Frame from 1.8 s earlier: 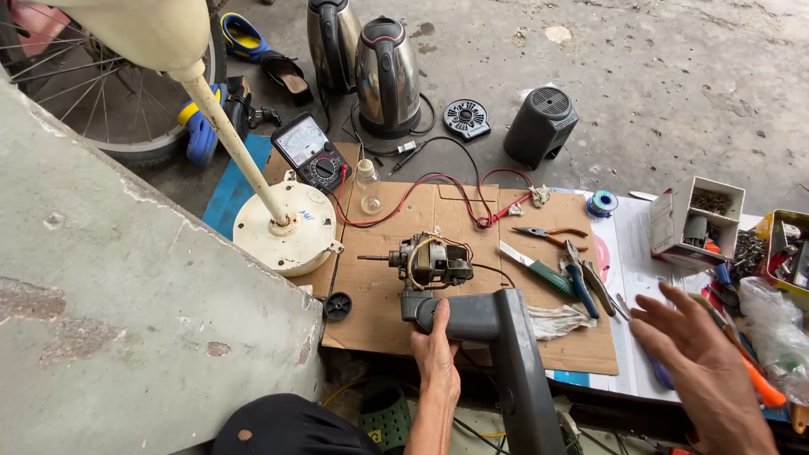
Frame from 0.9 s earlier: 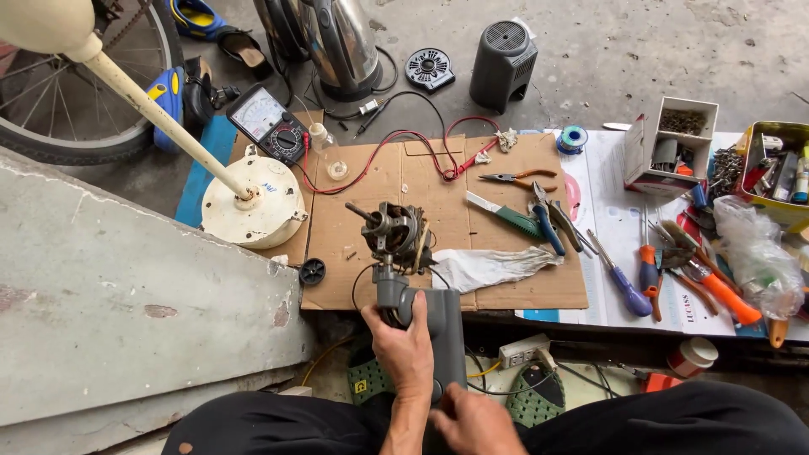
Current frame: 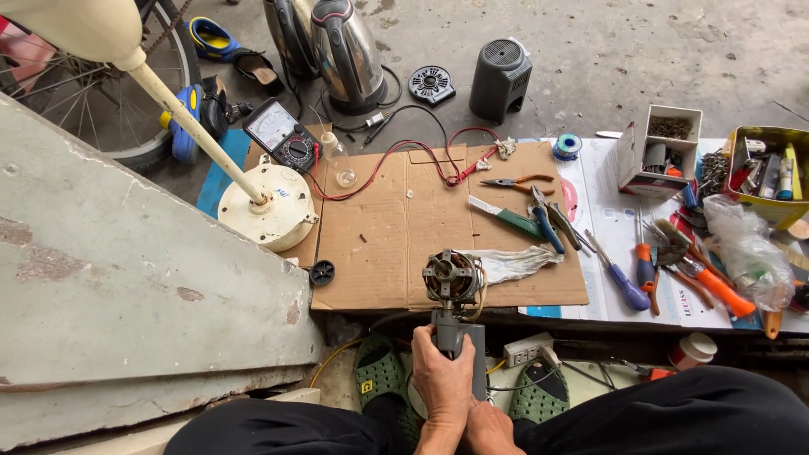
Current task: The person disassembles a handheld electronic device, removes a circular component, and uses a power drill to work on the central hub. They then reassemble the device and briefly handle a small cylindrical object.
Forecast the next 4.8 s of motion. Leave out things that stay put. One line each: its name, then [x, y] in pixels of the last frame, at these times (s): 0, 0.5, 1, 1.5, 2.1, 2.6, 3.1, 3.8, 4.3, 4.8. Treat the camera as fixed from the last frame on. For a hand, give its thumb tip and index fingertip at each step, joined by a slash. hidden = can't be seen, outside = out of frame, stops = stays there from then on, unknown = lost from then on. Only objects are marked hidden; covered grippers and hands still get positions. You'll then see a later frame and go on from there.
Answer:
fan motor on grey plastic stand: [450, 324] [467, 320] [463, 322] [455, 320] stops
round black vented motor cover: [430, 85] [430, 85] [430, 85] [430, 85] [430, 85] [430, 85] [430, 85] [431, 77] [434, 100] [485, 167]
left hand: [466, 339]/[438, 335] [484, 341]/[450, 327] [481, 342]/[446, 324] [414, 297]/[394, 283] [375, 239]/[363, 243] [377, 215]/[358, 217] [393, 226]/[388, 223] [429, 268]/[408, 256] [401, 237]/[397, 228] [380, 291]/[378, 289]
right hand: [465, 413]/[460, 404] [466, 446]/[464, 443] [494, 365]/[504, 368] [562, 219]/[567, 221] [571, 238]/[583, 241] [558, 231]/[570, 232] [539, 236]/[547, 234] [432, 97]/[454, 77] [431, 114]/[453, 98] [472, 184]/[513, 179]

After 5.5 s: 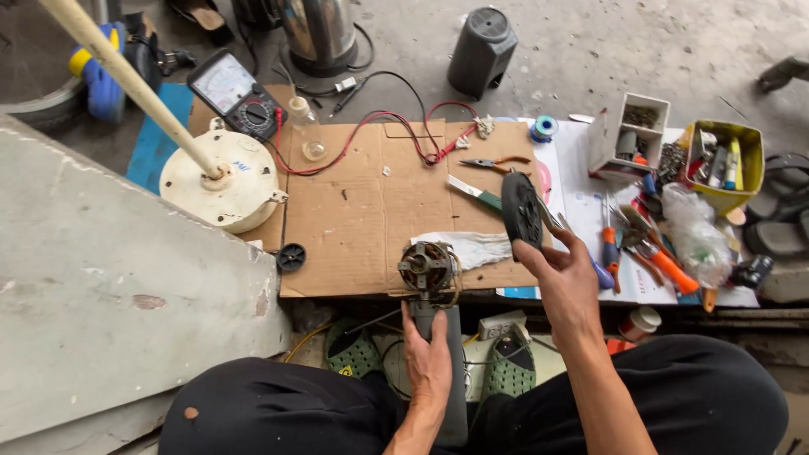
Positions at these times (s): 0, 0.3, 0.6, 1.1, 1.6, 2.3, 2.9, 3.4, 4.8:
fan motor on grey plastic stand: [427, 307] [424, 305] [424, 309] [427, 310] [431, 310] [432, 309] [432, 309] [434, 308] [417, 339]
round black vented motor cover: [521, 211] [502, 225] [497, 235] [495, 236] [495, 236] [503, 229] [515, 230] [517, 231] [451, 266]
left hand: [437, 314]/[402, 304] [436, 314]/[401, 301] [440, 315]/[404, 300] [445, 316]/[406, 301] [447, 316]/[408, 302] [446, 319]/[410, 301] [448, 320]/[413, 302] [450, 319]/[415, 301] [462, 330]/[423, 306]
right hand: [519, 244]/[549, 228] [495, 253]/[533, 227] [504, 265]/[526, 251] [479, 279]/[482, 282] [548, 241]/[553, 242] [486, 257]/[536, 236] [494, 265]/[551, 240] [495, 267]/[554, 244] [439, 320]/[491, 281]

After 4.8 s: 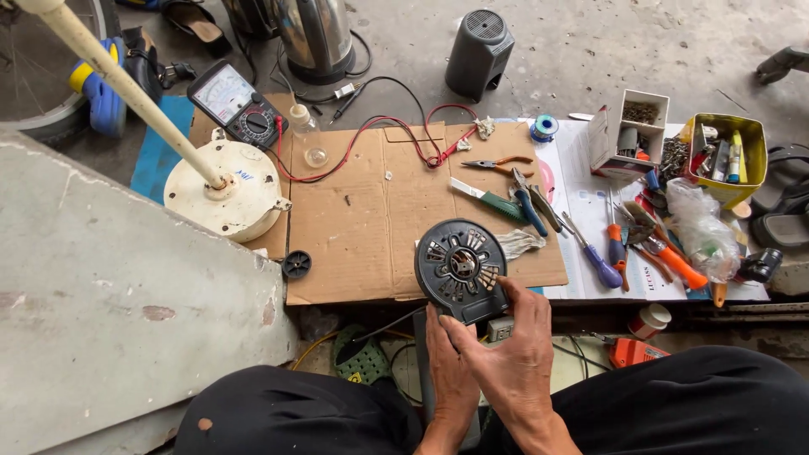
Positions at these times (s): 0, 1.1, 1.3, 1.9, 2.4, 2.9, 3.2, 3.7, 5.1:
fan motor on grey plastic stand: [426, 341] [451, 307] [449, 301] [463, 322] [469, 325] [469, 325] [470, 322] [473, 323] [455, 312]
round black vented motor cover: [460, 265] [555, 244] [564, 241] [583, 240] [584, 244] [584, 243] [582, 244] [582, 243] [498, 257]
left hand: [471, 330]/[431, 307] [465, 324]/[429, 308] [454, 313]/[434, 301] [454, 289]/[438, 306] [443, 290]/[431, 341] [437, 291]/[454, 312] [442, 289]/[449, 302] [442, 294]/[459, 328] [478, 333]/[433, 304]
right hand: [449, 320]/[501, 278] [534, 284]/[590, 265] [541, 280]/[596, 265] [564, 281]/[616, 264] [571, 284]/[616, 267] [573, 283]/[616, 265] [570, 283]/[613, 265] [571, 283]/[613, 265] [481, 312]/[540, 276]

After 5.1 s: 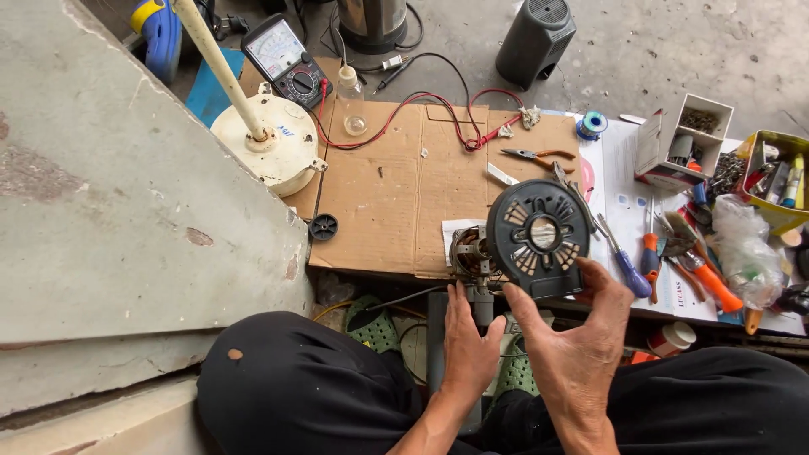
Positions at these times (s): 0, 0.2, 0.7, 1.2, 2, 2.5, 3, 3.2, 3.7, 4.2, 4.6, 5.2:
fan motor on grey plastic stand: [478, 293] [479, 297] [440, 321] [438, 325] [472, 318] [479, 318] [480, 336] [481, 336] [485, 310] stops
round black vented motor cover: [540, 235] [520, 243] [493, 251] [486, 250] [484, 247] [488, 247] [484, 244] [483, 245] [484, 250] [483, 250] [476, 253] [468, 254]
orange and blue screwdriver: [650, 254] [650, 254] [650, 254] [650, 254] [650, 254] [650, 254] [650, 254] [650, 254] [650, 254] [650, 254] [652, 258] [745, 206]
left hand: [500, 317]/[456, 283] [501, 321]/[459, 283] [500, 322]/[457, 287] [494, 329]/[454, 289] [469, 321]/[447, 278] [465, 252]/[450, 234] [473, 259]/[463, 233] [479, 268]/[460, 231] [477, 266]/[458, 232] [479, 263]/[459, 233] [480, 265]/[450, 234] [467, 269]/[442, 234]
right hand: [514, 288]/[582, 259] [497, 294]/[560, 266] [472, 294]/[525, 268] [457, 290]/[526, 257] [458, 273]/[514, 219] [465, 267]/[516, 220] [467, 265]/[514, 220] [478, 270]/[516, 219] [609, 267]/[619, 231] [708, 250]/[690, 237] [653, 226]/[658, 224] [748, 194]/[749, 181]

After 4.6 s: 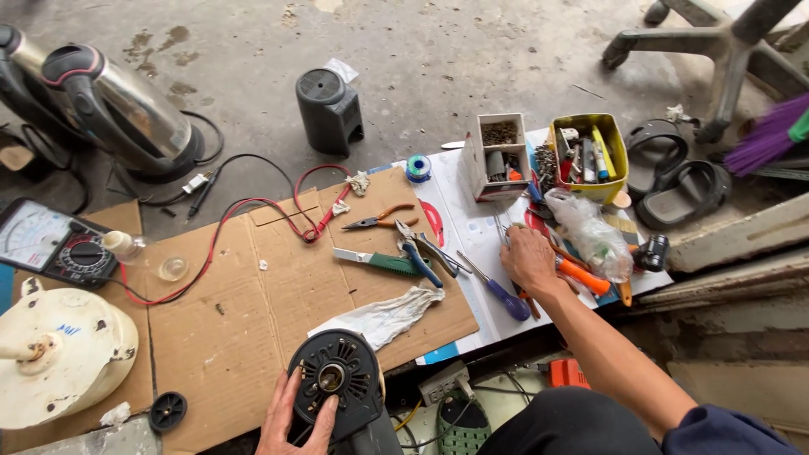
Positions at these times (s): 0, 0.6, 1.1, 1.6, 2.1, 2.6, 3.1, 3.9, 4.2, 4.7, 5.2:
fan motor on grey plastic stand: [364, 440] [371, 426] [367, 420] [365, 443] [363, 450] outside outside outside outside stops
orange and blue screwdriver: [520, 276] [549, 227] [691, 205] [547, 191] [500, 238] stops
purple-handled screwdriver: [502, 294] [502, 294] [502, 294] [502, 294] [493, 290] [516, 302] [507, 296] stops
left hand: [339, 395]/[300, 367] [334, 396]/[296, 366] [339, 383]/[306, 358] [336, 397]/[304, 368] [333, 401]/[299, 374] [341, 405]/[308, 380] [340, 406]/[315, 389] [329, 410]/[317, 393] [328, 408]/[321, 397] [322, 407]/[312, 402] [325, 414]/[317, 394]
right hand: [507, 246]/[511, 240] [545, 217]/[544, 198] [601, 204]/[566, 210] [521, 218]/[515, 233] [482, 279]/[489, 277] [498, 268]/[507, 250] [502, 348]/[504, 324] [375, 368]/[374, 357] [375, 371]/[375, 362] stops

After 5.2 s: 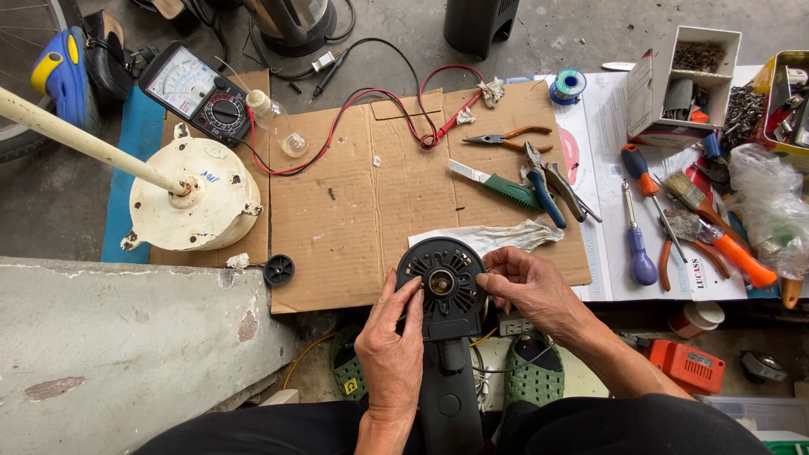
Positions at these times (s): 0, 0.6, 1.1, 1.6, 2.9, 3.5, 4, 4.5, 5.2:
fan motor on grey plastic stand: [450, 355] [452, 354] [451, 353] [456, 358] [458, 333] [467, 321] [469, 318] [472, 315] [453, 365]
blue-handled combination pliers: [542, 183] [542, 183] [542, 183] [542, 183] [542, 183] [539, 169] [632, 175] [675, 196] [675, 196]
thin metal tweezers: hidden hidden hidden hidden hidden hidden [561, 178] [566, 185] [504, 229]
left hand: [422, 301]/[420, 280] [422, 296]/[418, 287] [425, 301]/[410, 281] [468, 318]/[399, 259] [481, 324]/[390, 257] [409, 298]/[391, 271] [411, 291]/[394, 262] [477, 322]/[391, 259] [481, 319]/[389, 251]
right hand: [479, 278]/[481, 272] [480, 278]/[480, 273] [479, 276]/[479, 272] [479, 275]/[480, 271] [587, 162]/[580, 166] [534, 185]/[563, 160] [626, 185]/[663, 164] [576, 216]/[574, 204] [494, 247]/[491, 245]

